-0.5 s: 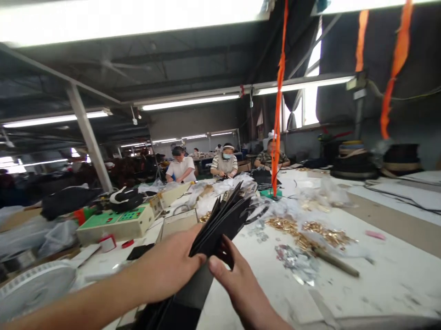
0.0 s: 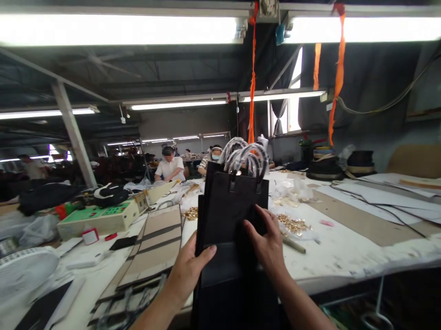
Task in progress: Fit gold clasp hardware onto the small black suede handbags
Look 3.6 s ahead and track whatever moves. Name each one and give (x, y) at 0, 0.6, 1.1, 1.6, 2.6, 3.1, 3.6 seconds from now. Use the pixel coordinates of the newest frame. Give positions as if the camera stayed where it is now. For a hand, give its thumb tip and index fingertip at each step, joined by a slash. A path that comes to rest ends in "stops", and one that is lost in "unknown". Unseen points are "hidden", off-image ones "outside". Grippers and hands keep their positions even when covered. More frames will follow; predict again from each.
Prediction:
black suede handbag panel with wrapped handles: (233, 261) (217, 251) (222, 282) (224, 288) hidden hidden (224, 237)
left hand: (216, 245)/(213, 221) (191, 253)/(189, 237) (198, 255)/(198, 255) unknown
right hand: (247, 220)/(255, 205) (227, 222)/(233, 215) (241, 277)/(244, 260) outside unknown

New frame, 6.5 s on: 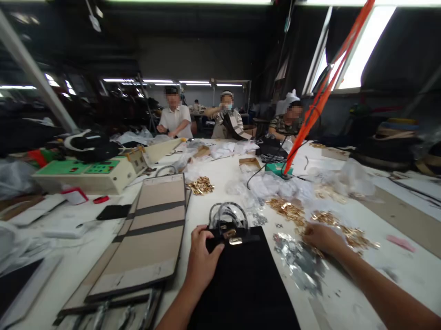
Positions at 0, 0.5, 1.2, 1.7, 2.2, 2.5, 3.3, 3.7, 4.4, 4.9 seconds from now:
black suede handbag panel with wrapped handles: (241, 289) (242, 287) (248, 318) (244, 323) (248, 317) (249, 317) (251, 316) (249, 313) (242, 286) (234, 289)
small gold clasp fitting: hidden hidden hidden (222, 262) (222, 259) (219, 250) (221, 251) (221, 252) (216, 247) (206, 244)
left hand: (219, 244)/(215, 241) (208, 239)/(207, 237) (204, 249)/(205, 244) (200, 253)/(203, 245) (201, 254)/(204, 244) (201, 254)/(206, 243) (203, 258)/(208, 245) (202, 254)/(207, 245) (207, 244)/(207, 238) unknown
right hand: (308, 238)/(309, 240) (301, 231)/(307, 235) (240, 261)/(240, 256) (217, 265)/(215, 268) (217, 261)/(216, 269) (214, 258)/(215, 262) (213, 258)/(211, 253) (213, 258)/(217, 256) (303, 230)/(300, 233) (295, 227)/(297, 227)

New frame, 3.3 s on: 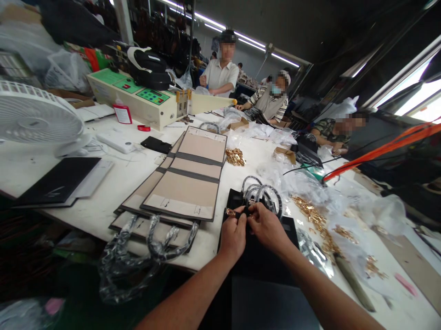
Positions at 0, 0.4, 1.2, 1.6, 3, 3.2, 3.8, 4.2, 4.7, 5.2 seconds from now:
black suede handbag panel with wrapped handles: (265, 270) (263, 268) (255, 247) (248, 247) (249, 264) (250, 264) (253, 266) (256, 266) (257, 270) (276, 282)
small gold clasp fitting: (249, 214) (248, 215) (240, 210) (233, 204) hidden hidden hidden hidden hidden (244, 217)
left hand: (244, 213)/(247, 205) (243, 210)/(245, 204) (247, 204)/(240, 199) unknown
right hand: (249, 217)/(248, 212) (251, 217)/(252, 216) (331, 230)/(324, 231) (316, 224)/(318, 225) (294, 213)/(290, 208) (296, 218)/(290, 213) (296, 222)/(292, 217) (304, 224)/(303, 221) (311, 226)/(310, 219) (347, 253)/(338, 249)

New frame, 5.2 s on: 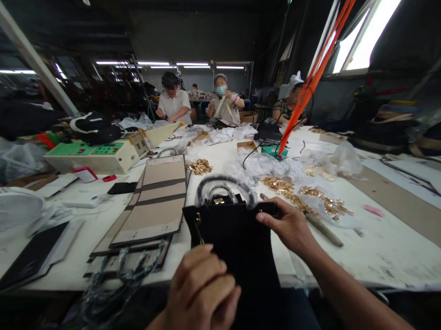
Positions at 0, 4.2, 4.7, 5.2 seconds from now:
black suede handbag panel with wrapped handles: hidden hidden (228, 265) (222, 283)
small gold clasp fitting: hidden hidden (232, 222) (212, 244)
right hand: (254, 213)/(259, 212) (274, 189)/(275, 192) (232, 221)/(235, 214) (210, 249)/(211, 245)

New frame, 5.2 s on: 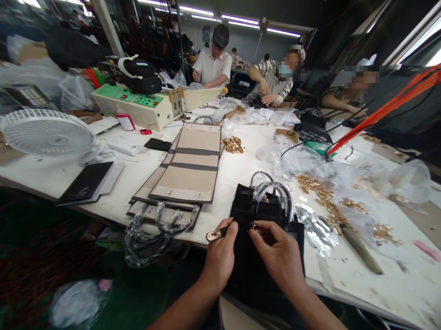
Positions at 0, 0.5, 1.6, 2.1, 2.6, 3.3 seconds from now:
black suede handbag panel with wrapped handles: (262, 266) (261, 269) (282, 225) (279, 241) (287, 230) (276, 251)
small gold clasp fitting: (253, 225) (247, 226) (259, 205) hidden hidden hidden
small gold clasp fitting: hidden hidden hidden (313, 199) (310, 209) (304, 228)
left hand: (235, 221)/(237, 218) (239, 226)/(243, 222) (265, 210)/(271, 192) (278, 220)/(275, 220) (311, 225)/(304, 213) (288, 231)/(284, 217)
right hand: (253, 230)/(251, 226) (246, 230)/(245, 228) (322, 192)/(320, 194) (314, 201)/(313, 202) (280, 241)/(277, 240) (307, 233)/(302, 227)

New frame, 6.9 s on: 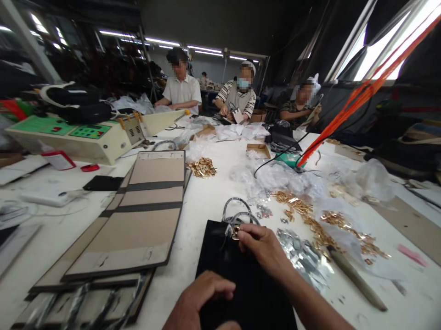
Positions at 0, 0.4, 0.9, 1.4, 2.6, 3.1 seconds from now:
black suede handbag panel with wrapped handles: (241, 284) (233, 284) (227, 318) outside (229, 322) (242, 258)
small gold clasp fitting: (237, 230) (230, 241) (227, 256) (222, 270) (207, 273) (222, 248)
left hand: (229, 323)/(235, 292) (217, 264)/(219, 249) (214, 264)/(208, 271) (199, 272)/(205, 265) (203, 269)/(205, 259) (218, 248)/(209, 228)
right hand: (239, 232)/(235, 234) (224, 248)/(224, 240) (226, 267)/(226, 254) (220, 285)/(220, 273) (209, 284)/(204, 283) (298, 214)/(294, 214)

